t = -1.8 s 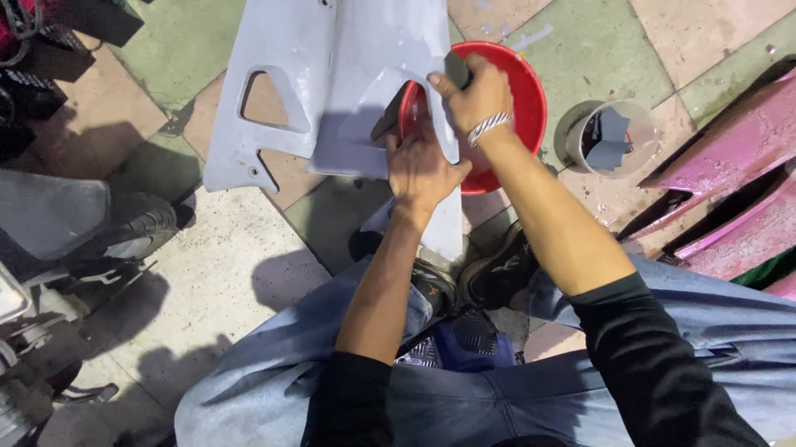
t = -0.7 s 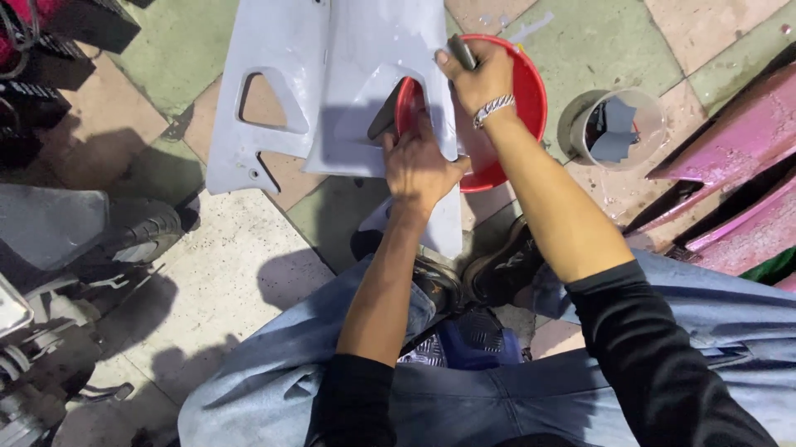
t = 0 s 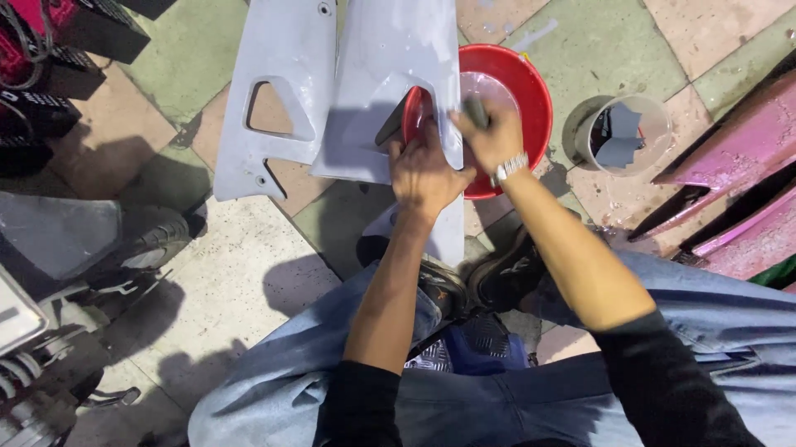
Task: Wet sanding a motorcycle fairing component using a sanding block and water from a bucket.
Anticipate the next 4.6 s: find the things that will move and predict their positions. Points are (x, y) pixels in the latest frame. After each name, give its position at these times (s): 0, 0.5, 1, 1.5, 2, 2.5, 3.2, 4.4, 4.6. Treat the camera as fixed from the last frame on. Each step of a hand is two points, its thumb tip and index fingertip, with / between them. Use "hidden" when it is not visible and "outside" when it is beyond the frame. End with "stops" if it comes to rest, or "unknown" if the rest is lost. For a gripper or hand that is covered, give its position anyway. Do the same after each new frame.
dark grey sandpaper block: (475, 110) (472, 79) (481, 64) (494, 102) (461, 77) (463, 116) (461, 120) (462, 106) (463, 100)
grey primed fairing panel: (393, 86) (395, 80) (395, 82) (396, 76) (394, 77) (393, 76) (392, 73) (392, 56) (392, 54)
left hand: (466, 159)/(430, 121) (482, 163)/(432, 128) (469, 161)/(429, 126) (476, 157)/(427, 117) (467, 157)/(420, 98) (467, 150)/(428, 113) (452, 138)/(427, 120) (462, 157)/(434, 116) (460, 156)/(435, 115)
right hand: (453, 116)/(467, 110) (449, 86)/(469, 82) (461, 60)/(470, 73) (487, 111)/(497, 100) (438, 91)/(462, 80) (451, 123)/(466, 126) (447, 131)/(470, 131) (445, 117)/(464, 115) (446, 106)/(465, 106)

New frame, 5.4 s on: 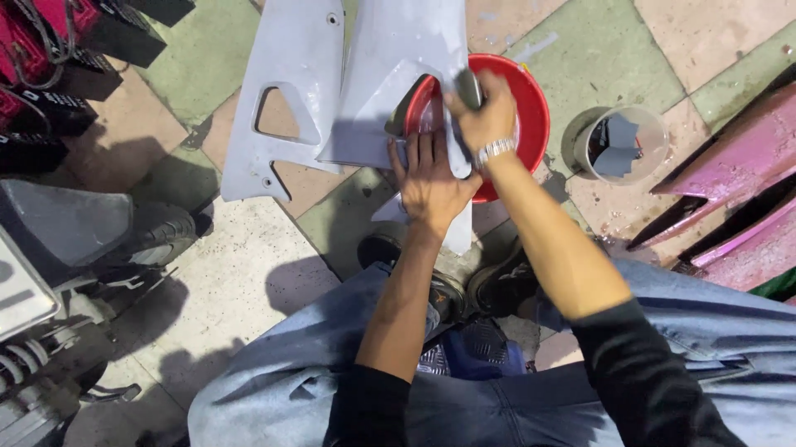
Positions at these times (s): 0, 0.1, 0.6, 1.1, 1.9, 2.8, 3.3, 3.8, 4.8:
dark grey sandpaper block: (468, 89) (470, 127) (470, 102) (469, 92) (472, 113) (479, 123) (468, 124) (473, 128) (472, 94)
left hand: (479, 166)/(441, 129) (463, 149)/(445, 129) (461, 158)/(445, 130) (482, 157)/(443, 130) (479, 164)/(442, 132) (476, 168)/(444, 136) (475, 171)/(446, 137) (468, 166)/(445, 136) (478, 171)/(442, 128)
right hand: (448, 98)/(471, 81) (450, 135)/(474, 128) (450, 125)/(473, 114) (474, 108)/(492, 110) (464, 121)/(471, 115) (471, 139)/(474, 124) (458, 136)/(471, 124) (454, 137)/(481, 127) (455, 95)/(473, 96)

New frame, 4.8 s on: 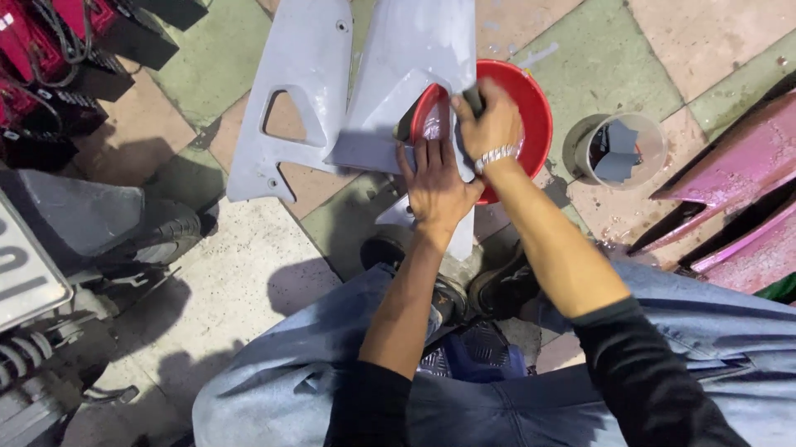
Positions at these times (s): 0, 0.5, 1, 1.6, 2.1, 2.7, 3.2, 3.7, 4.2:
dark grey sandpaper block: (473, 101) (473, 93) (471, 89) (470, 121) (483, 125) (482, 140) (475, 68) (491, 76) (498, 75)
left hand: (478, 175)/(443, 133) (477, 173)/(444, 136) (475, 165)/(447, 141) (472, 168)/(448, 143) (478, 174)/(450, 148) (461, 175)/(453, 148) (482, 175)/(453, 147) (483, 167)/(454, 140) (482, 166)/(454, 139)
right hand: (457, 101)/(474, 103) (458, 95)/(475, 97) (454, 92)/(471, 90) (453, 123)/(472, 119) (466, 129)/(482, 112) (465, 144)/(489, 151) (459, 69)/(479, 72) (471, 77)/(489, 77) (477, 74)/(493, 80)

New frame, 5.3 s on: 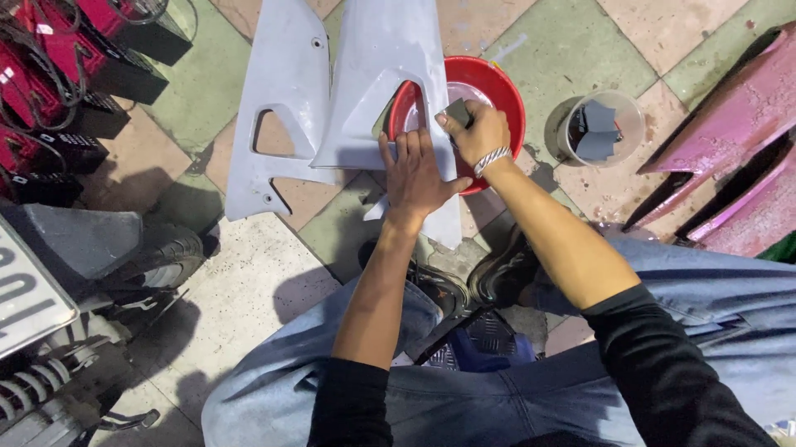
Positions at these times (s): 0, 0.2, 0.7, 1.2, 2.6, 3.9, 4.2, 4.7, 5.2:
dark grey sandpaper block: (458, 113) (461, 153) (461, 142) (459, 118) (458, 115) (462, 106) (460, 148) (460, 131) (455, 140)
right hand: (440, 122)/(457, 122) (446, 161)/(461, 161) (444, 149)/(463, 150) (440, 122)/(459, 116) (438, 121)/(459, 128) (444, 109)/(461, 114) (448, 156)/(466, 159) (440, 138)/(464, 137) (437, 149)/(465, 145)

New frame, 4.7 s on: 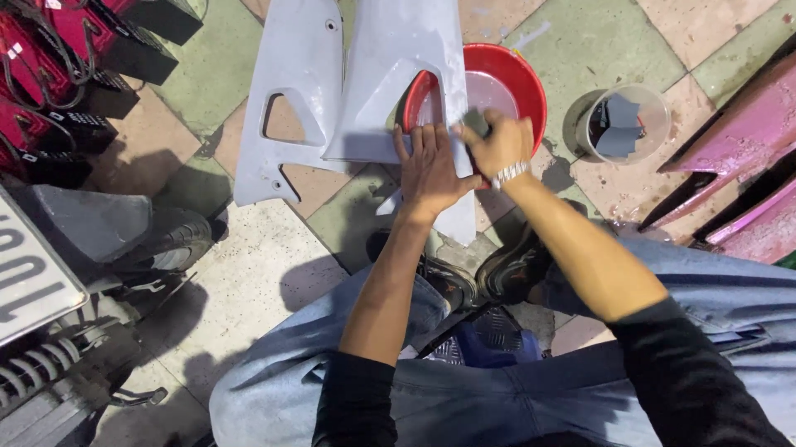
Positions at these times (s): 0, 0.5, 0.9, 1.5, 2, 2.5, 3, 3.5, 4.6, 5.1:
dark grey sandpaper block: (475, 123) (470, 132) (468, 107) (467, 117) (475, 130) (467, 94) (483, 87) (492, 103) (468, 113) (472, 129)
left hand: (486, 183)/(443, 130) (482, 183)/(440, 133) (495, 183)/(440, 130) (483, 184)/(442, 131) (482, 186)/(441, 128) (484, 180)/(441, 132) (490, 178)/(444, 129) (489, 178)/(442, 127) (476, 183)/(443, 126) (465, 174)/(445, 139)
right hand: (454, 129)/(479, 129) (451, 141)/(480, 138) (449, 112)/(476, 114) (447, 125)/(473, 125) (458, 134)/(474, 138) (482, 81)/(484, 91) (478, 86)/(484, 91) (480, 105)/(491, 101) (453, 121)/(474, 121) (458, 136)/(477, 134)

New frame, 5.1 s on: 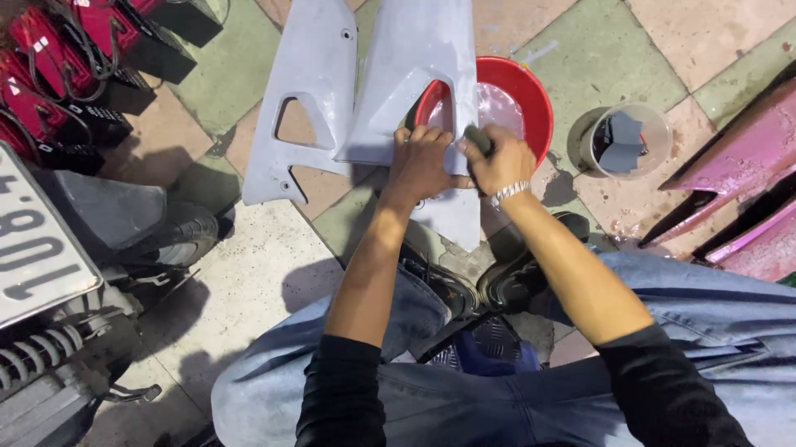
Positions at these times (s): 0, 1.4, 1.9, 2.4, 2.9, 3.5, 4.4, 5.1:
dark grey sandpaper block: (478, 139) (473, 128) (476, 139) (479, 127) (476, 126) (478, 129) (478, 110) (484, 89)
right hand: (463, 145)/(482, 144) (456, 134)/(475, 134) (456, 143)/(475, 143) (462, 127)/(479, 128) (458, 131)/(478, 127) (461, 134)/(480, 130) (460, 117)/(482, 111) (467, 94)/(488, 91)

